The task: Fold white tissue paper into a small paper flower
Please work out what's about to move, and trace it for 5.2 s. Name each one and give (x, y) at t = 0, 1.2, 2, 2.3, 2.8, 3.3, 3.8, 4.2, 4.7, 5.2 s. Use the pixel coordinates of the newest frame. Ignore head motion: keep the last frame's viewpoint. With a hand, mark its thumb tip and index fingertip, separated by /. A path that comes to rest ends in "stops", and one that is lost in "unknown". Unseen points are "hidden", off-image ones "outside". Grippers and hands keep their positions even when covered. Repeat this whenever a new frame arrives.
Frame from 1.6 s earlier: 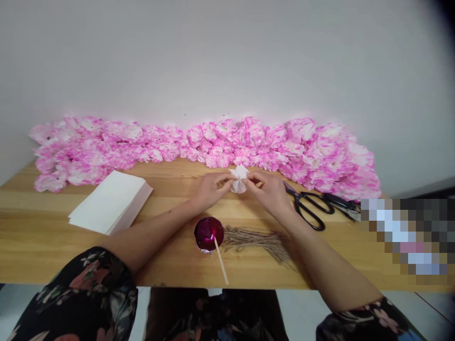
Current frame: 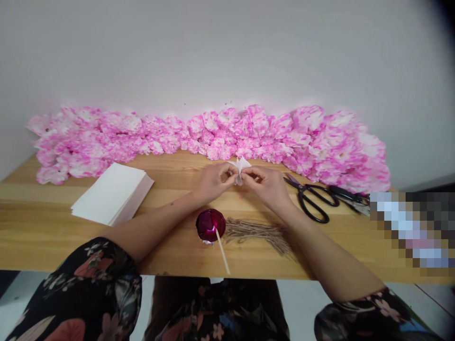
left hand: (237, 175)/(237, 178) (236, 174)/(237, 177) (235, 174)/(236, 176) (237, 174)/(237, 177) (238, 174)/(235, 172) (237, 173)/(237, 177) (234, 169)/(233, 172) (237, 174)/(237, 177) (235, 168)/(233, 171) (239, 173)/(237, 162)
right hand: (244, 176)/(238, 179) (245, 174)/(240, 177) (245, 171)/(241, 172) (245, 174)/(241, 175) (243, 175)/(239, 176) (244, 171)/(241, 170) (246, 169)/(242, 170) (247, 166)/(245, 170) (247, 167)/(249, 179) (242, 176)/(238, 177)

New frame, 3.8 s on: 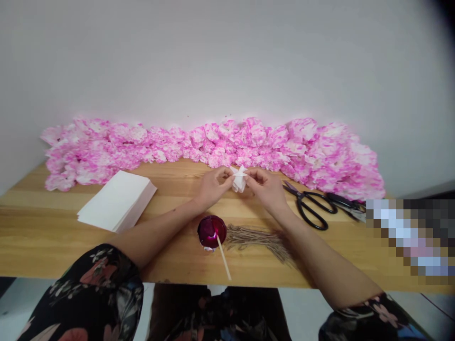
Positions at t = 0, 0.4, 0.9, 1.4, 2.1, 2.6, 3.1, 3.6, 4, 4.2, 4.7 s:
white tissue paper flower: (240, 179) (242, 181) (240, 177) (237, 173) (235, 174) (235, 176) (238, 183) (237, 177) (239, 176) (240, 174) (239, 170)
left hand: (235, 177)/(233, 180) (237, 181)/(237, 184) (235, 175)/(233, 178) (239, 181)/(237, 170) (233, 178)/(232, 163) (233, 177)/(232, 161) (234, 178)/(238, 167) (229, 169)/(231, 160) (235, 179)/(235, 172) (233, 182)/(235, 184) (237, 184)/(236, 188)
right hand: (245, 177)/(242, 177) (247, 174)/(245, 177) (246, 175)/(248, 186) (242, 183)/(238, 185) (248, 172)/(244, 176) (240, 182)/(239, 185) (241, 176)/(243, 186) (244, 175)/(250, 190) (241, 181)/(246, 187) (242, 181)/(246, 185) (242, 183)/(242, 186)

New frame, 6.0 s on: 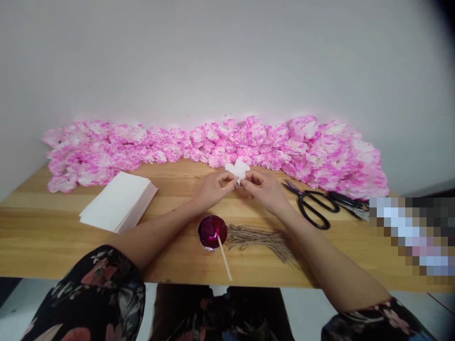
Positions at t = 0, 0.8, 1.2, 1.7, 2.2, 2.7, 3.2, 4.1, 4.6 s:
left hand: (235, 182)/(235, 186) (235, 179)/(234, 184) (236, 181)/(235, 169) (232, 180)/(234, 168) (232, 181)/(235, 166) (234, 185)/(241, 168) (235, 183)/(238, 164) (232, 179)/(236, 162) (234, 179)/(236, 160)
right hand: (241, 182)/(242, 185) (243, 181)/(246, 188) (239, 183)/(243, 189) (244, 175)/(246, 187) (244, 184)/(246, 187) (253, 169)/(251, 168) (246, 175)/(249, 180) (244, 176)/(243, 181) (242, 179)/(241, 183)

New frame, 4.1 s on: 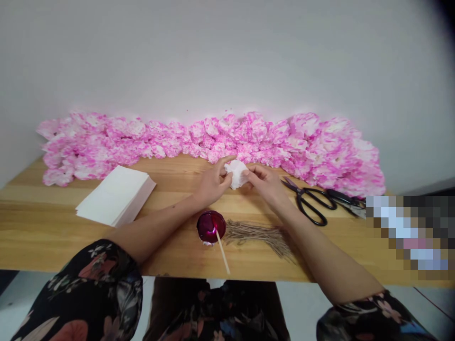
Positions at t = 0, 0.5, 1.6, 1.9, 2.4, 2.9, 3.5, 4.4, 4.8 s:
white tissue paper flower: (236, 173) (234, 172) (241, 173) (239, 173) (246, 169) (247, 170) (245, 173) (241, 175) (240, 176)
left hand: (231, 174)/(236, 158) (233, 174)/(235, 156) (233, 176)/(236, 155) (232, 173)/(232, 152) (231, 164)/(234, 159) (238, 182)/(237, 183) (239, 178)/(236, 181) (235, 174)/(233, 177) (240, 176)/(235, 177)
right hand: (243, 171)/(242, 177) (241, 175)/(240, 178) (254, 162)/(252, 170) (248, 168)/(241, 170) (248, 167)/(246, 167) (250, 167)/(249, 164) (248, 169)/(245, 169) (245, 174)/(244, 172) (244, 175)/(242, 172)

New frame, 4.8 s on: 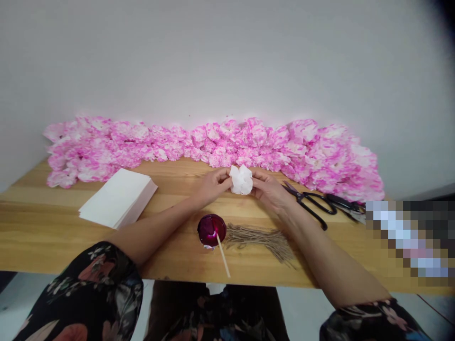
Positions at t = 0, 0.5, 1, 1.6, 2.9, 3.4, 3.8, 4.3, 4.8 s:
white tissue paper flower: (241, 180) (242, 178) (240, 178) (241, 178) (243, 171) (241, 173) (240, 173) (237, 177) (238, 178)
left hand: (240, 181)/(236, 181) (238, 178)/(234, 173) (242, 183)/(240, 184) (237, 176)/(232, 180) (228, 176)/(230, 177) (234, 180)/(234, 163) (233, 177)/(233, 161) (233, 178)/(233, 159) unknown
right hand: (244, 179)/(243, 177) (243, 176)/(245, 177) (239, 181)/(243, 180) (243, 178)/(242, 176) (248, 175)/(249, 163) (244, 176)/(245, 166) (252, 168)/(245, 166) (243, 178)/(241, 168) (243, 178)/(242, 178)

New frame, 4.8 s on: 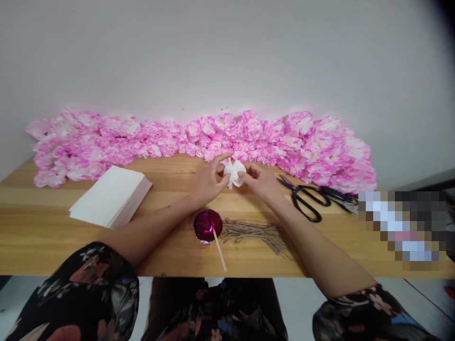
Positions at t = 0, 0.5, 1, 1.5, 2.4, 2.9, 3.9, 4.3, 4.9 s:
right hand: (239, 172)/(238, 172) (242, 169)/(240, 172) (253, 163)/(252, 172) (266, 170)/(270, 191) (239, 171)/(241, 177) (241, 169)/(239, 175) (238, 175)/(232, 174) (233, 178)/(233, 178) (241, 176)/(236, 175)

